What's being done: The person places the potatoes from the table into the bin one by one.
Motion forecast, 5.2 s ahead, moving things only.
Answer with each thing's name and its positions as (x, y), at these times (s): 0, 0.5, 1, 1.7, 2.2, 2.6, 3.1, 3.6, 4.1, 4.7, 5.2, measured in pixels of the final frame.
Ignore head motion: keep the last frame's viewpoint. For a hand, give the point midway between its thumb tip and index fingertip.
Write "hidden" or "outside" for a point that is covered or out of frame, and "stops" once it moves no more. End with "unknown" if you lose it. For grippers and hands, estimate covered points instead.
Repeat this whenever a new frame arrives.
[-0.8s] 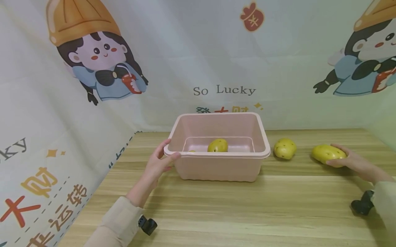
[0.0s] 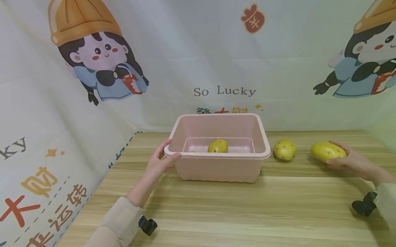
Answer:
yellow potato: (328, 152) (325, 148) (320, 146) (314, 139) (313, 132) (310, 125) (302, 118) (292, 115) (281, 110) (275, 104) (266, 101)
right hand: (314, 149) (312, 144) (306, 142) (301, 135) (300, 130) (297, 123) (289, 117) (279, 114) (269, 110) (264, 103) (255, 101)

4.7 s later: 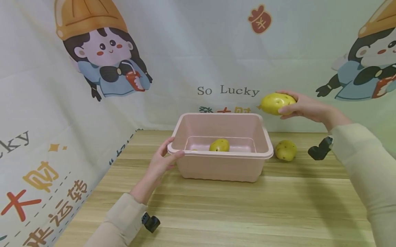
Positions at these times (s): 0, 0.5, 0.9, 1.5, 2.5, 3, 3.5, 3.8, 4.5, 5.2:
yellow potato: (278, 104) (270, 102) (259, 101) (244, 104) (230, 110) (209, 149) hidden hidden hidden hidden
right hand: (267, 104) (258, 102) (248, 101) (235, 103) (223, 109) (223, 108) (238, 104) (250, 103) (268, 118) (274, 134)

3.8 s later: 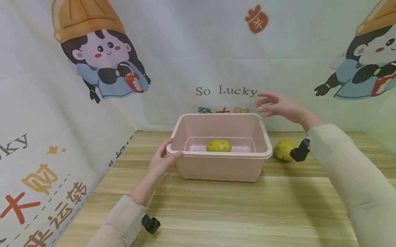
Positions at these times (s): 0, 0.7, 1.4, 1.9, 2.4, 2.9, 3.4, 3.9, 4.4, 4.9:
yellow potato: (285, 150) (285, 150) (285, 150) (284, 150) (283, 151) (282, 152) (283, 152) (285, 151) (286, 149) (290, 144)
right hand: (249, 103) (267, 118) (273, 134) (272, 142) (272, 147) (270, 150) (270, 148) (273, 146) (274, 145) (278, 140)

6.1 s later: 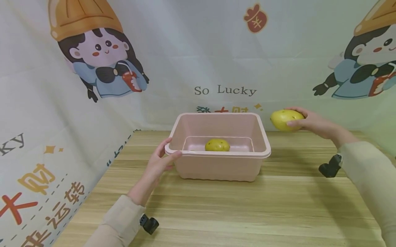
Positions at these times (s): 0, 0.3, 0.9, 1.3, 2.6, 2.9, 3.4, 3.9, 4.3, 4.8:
yellow potato: (287, 120) (283, 115) (275, 109) (268, 107) (240, 106) (236, 106) (227, 108) (218, 111) (209, 142) (209, 142)
right hand: (274, 117) (270, 112) (264, 107) (257, 105) (234, 104) (231, 103) (223, 106) (215, 110) (217, 107) (222, 101)

